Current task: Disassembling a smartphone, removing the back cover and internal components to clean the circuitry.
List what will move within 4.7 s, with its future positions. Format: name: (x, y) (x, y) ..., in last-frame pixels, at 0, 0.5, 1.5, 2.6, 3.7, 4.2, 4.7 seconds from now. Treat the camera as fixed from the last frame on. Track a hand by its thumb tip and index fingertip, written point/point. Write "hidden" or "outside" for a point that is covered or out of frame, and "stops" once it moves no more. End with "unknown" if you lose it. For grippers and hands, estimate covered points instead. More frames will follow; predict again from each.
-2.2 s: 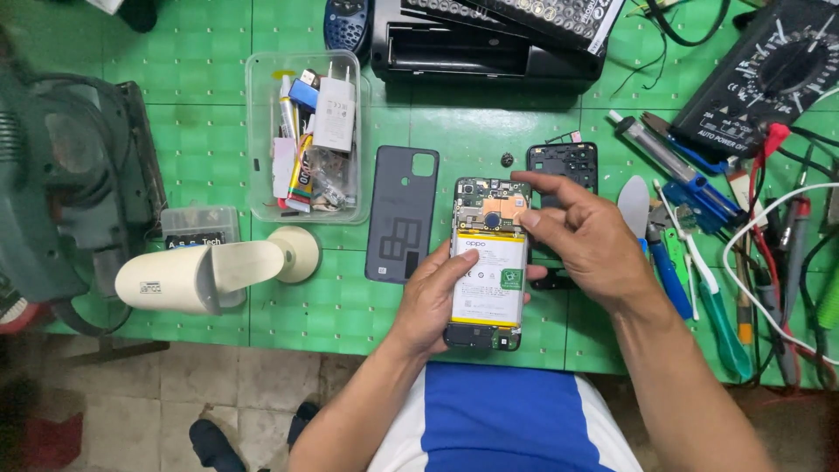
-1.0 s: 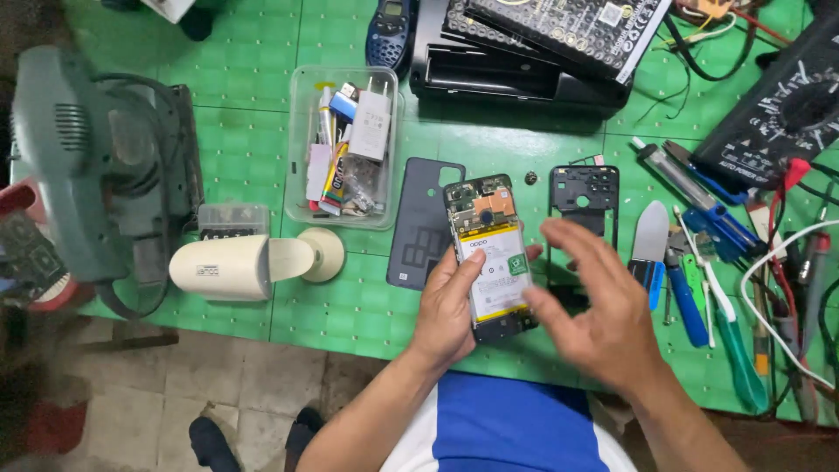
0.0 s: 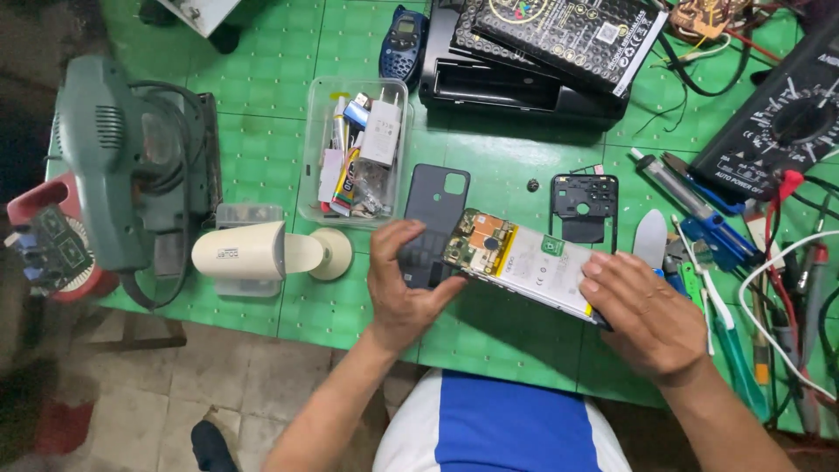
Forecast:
opened smartphone with exposed battery: (532, 267) (554, 268) (560, 269) (561, 271) (579, 249) stops
left hand: (464, 276)/(417, 231) (512, 271)/(510, 262) (492, 255)/(526, 222) (502, 260)/(518, 261) (541, 253)/(540, 242) stops
right hand: (599, 307)/(588, 285) (624, 294)/(619, 280) (625, 296)/(625, 283) (624, 287)/(614, 268) (572, 239)/(569, 239) (564, 232)/(568, 240) (565, 235)/(568, 245)

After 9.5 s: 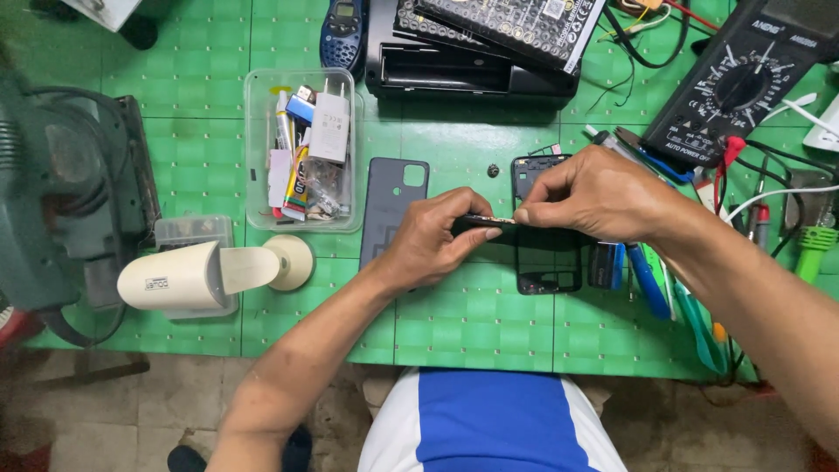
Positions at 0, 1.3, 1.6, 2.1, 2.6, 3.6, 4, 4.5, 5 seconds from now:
opened smartphone with exposed battery: (534, 235) (534, 235) (533, 235) (515, 206) (510, 212) (509, 215) (511, 213) (544, 247) (524, 206)
left hand: (498, 230)/(492, 223) (498, 231)/(491, 222) (497, 230)/(493, 221) (477, 195)/(463, 196) (473, 193)/(457, 195) (476, 198)/(457, 197) (478, 197)/(461, 199) (509, 263)/(507, 260) (479, 211)/(489, 208)
right hand: (518, 211)/(525, 224) (516, 208)/(524, 223) (518, 209)/(526, 221) (618, 177)/(562, 186) (591, 195)/(578, 225) (588, 201)/(603, 236) (589, 201)/(567, 219) (579, 287)/(563, 217) (522, 255)/(582, 206)

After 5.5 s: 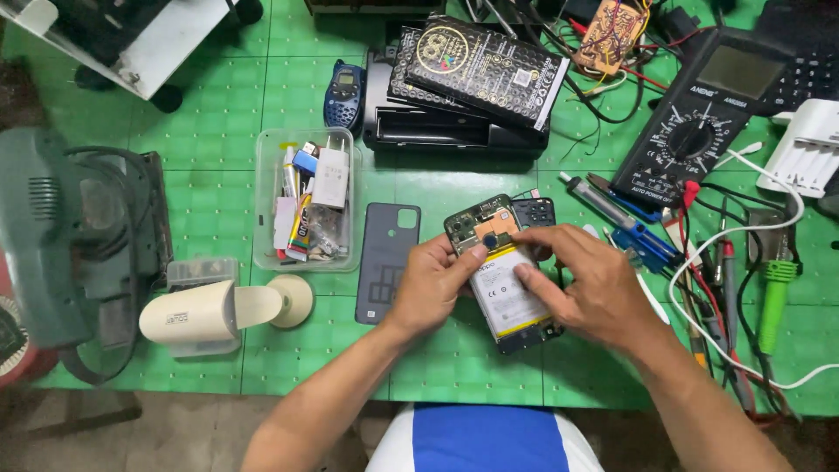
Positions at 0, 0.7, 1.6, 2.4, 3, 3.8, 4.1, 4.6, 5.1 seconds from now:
opened smartphone with exposed battery: (503, 274) (504, 277) (495, 276) (491, 277) (493, 279) (490, 276) (490, 273) (489, 252) (504, 205)
left hand: (489, 243)/(485, 251) (506, 281)/(501, 249) (497, 274)/(496, 243) (487, 269)/(492, 244) (487, 271)/(494, 244) (483, 266)/(490, 242) (484, 264)/(488, 242) (490, 243)/(487, 215) (467, 181)/(494, 174)
right hand: (521, 267)/(519, 238) (527, 266)/(526, 240) (512, 266)/(506, 243) (516, 271)/(485, 246) (523, 273)/(486, 251) (552, 251)/(531, 230) (550, 254)/(533, 235) (529, 239)/(517, 214) (539, 193)/(541, 166)

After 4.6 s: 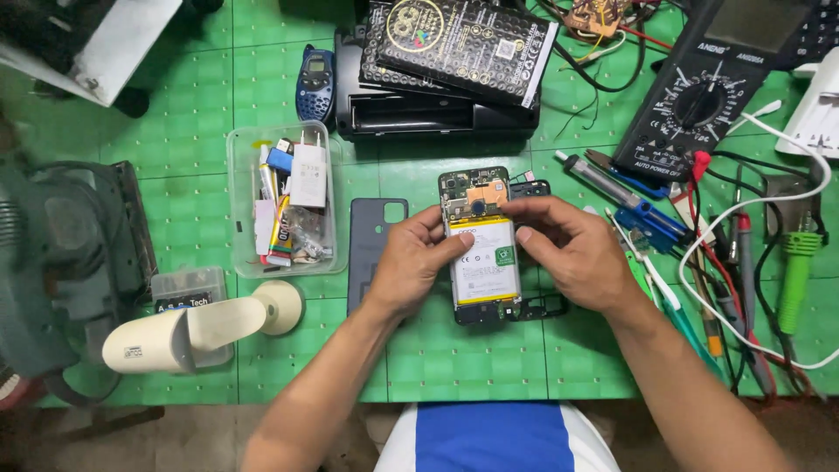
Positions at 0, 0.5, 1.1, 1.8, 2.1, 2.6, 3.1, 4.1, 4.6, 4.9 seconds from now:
opened smartphone with exposed battery: (480, 246) (492, 195) (477, 194) (475, 201) (474, 201) (475, 202) (475, 202) (474, 202) (487, 208) (486, 209)
left hand: (479, 237)/(476, 207) (449, 173)/(479, 162) (426, 179)/(476, 155) (416, 183)/(480, 174) (419, 186)/(477, 173) (417, 186)/(477, 172) (417, 181)/(479, 174) (440, 197)/(489, 184) (455, 205)/(497, 187) (455, 204)/(497, 190)
right hand: (521, 231)/(507, 204) (529, 181)/(530, 150) (523, 179)/(513, 152) (525, 188)/(510, 160) (525, 189)/(513, 162) (525, 190)/(516, 163) (526, 191)/(516, 165) (527, 190)/(509, 165) (533, 180)/(521, 181) (533, 181)/(521, 180)

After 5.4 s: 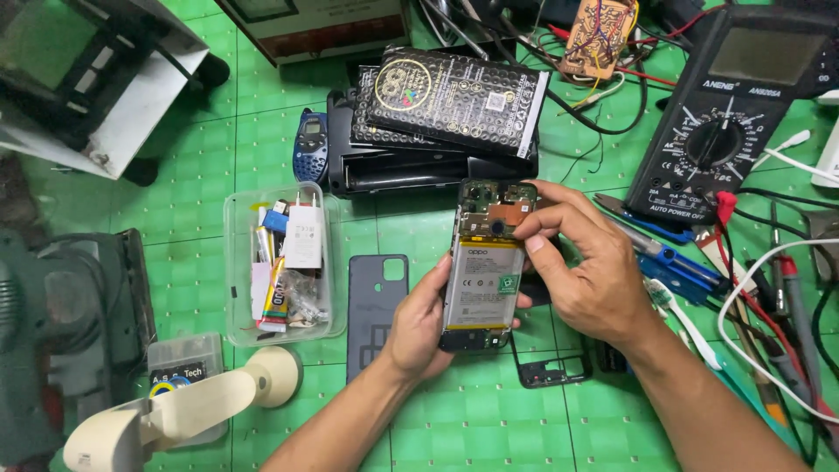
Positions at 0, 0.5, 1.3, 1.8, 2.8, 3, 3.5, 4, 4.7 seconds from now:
left hand: (449, 258)/(502, 243) (444, 259)/(487, 240) (449, 261)/(485, 234) (450, 261)/(489, 238) (463, 267)/(501, 244) (462, 264)/(504, 243) (454, 258)/(510, 248) (453, 254)/(513, 246) (469, 271)/(505, 248)
right hand: (537, 240)/(522, 234) (522, 255)/(499, 232) (519, 260)/(494, 234) (524, 252)/(499, 234) (528, 249)/(511, 243) (527, 251)/(510, 247) (537, 249)/(524, 228) (535, 238)/(526, 221) (506, 243)/(513, 238)

